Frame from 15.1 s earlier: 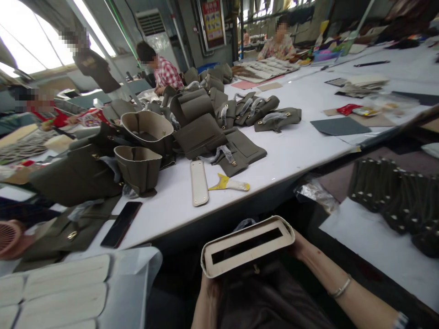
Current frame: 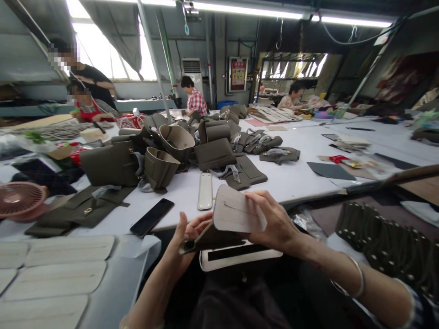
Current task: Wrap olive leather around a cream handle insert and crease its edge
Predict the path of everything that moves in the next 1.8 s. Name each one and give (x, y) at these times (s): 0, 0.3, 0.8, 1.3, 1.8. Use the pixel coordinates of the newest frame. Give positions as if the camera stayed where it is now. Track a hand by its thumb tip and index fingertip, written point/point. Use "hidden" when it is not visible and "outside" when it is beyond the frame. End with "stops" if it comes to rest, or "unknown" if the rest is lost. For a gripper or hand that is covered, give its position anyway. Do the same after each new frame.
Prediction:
cream oblong insert with olive flap: (233, 218) (235, 216) (238, 215) (239, 217) (239, 240)
left hand: (187, 209)/(216, 215) (212, 241)/(211, 236) (211, 231)/(209, 229) (217, 240)/(215, 238) (191, 251)/(199, 248)
right hand: (249, 229)/(245, 193) (247, 228)/(248, 197) (246, 230)/(252, 199) (248, 232)/(250, 202) (244, 255)/(230, 234)

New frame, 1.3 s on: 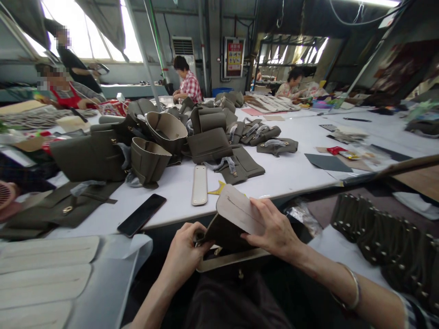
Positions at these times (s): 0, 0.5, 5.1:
olive leather bag body with cream rim: (237, 267) (234, 269) (225, 267)
cream oblong insert with olive flap: (237, 217) (237, 240) (239, 250)
left hand: (212, 242)/(210, 239) (184, 252)/(194, 247) (194, 257)/(201, 252)
right hand: (247, 233)/(249, 201) (242, 256)/(227, 234) (215, 261)/(199, 256)

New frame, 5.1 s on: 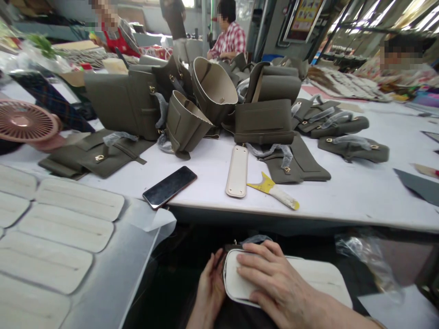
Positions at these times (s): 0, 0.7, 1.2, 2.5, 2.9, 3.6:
olive leather bag body with cream rim: (264, 297) (269, 301) (271, 304) (281, 310) (282, 312) (286, 319)
cream oblong insert with olive flap: (287, 282) (286, 281) (288, 282) (292, 285) (292, 285) (297, 287)
left hand: (216, 252)/(225, 249) (221, 258)/(228, 249) (220, 258)/(227, 250) (241, 257)/(244, 255) (242, 257)/(245, 256) (245, 260)/(245, 252)
right hand: (259, 294)/(237, 278) (246, 284)/(232, 272) (246, 280)/(232, 268) (251, 258)/(251, 264) (244, 255)/(248, 256) (253, 286)/(248, 287)

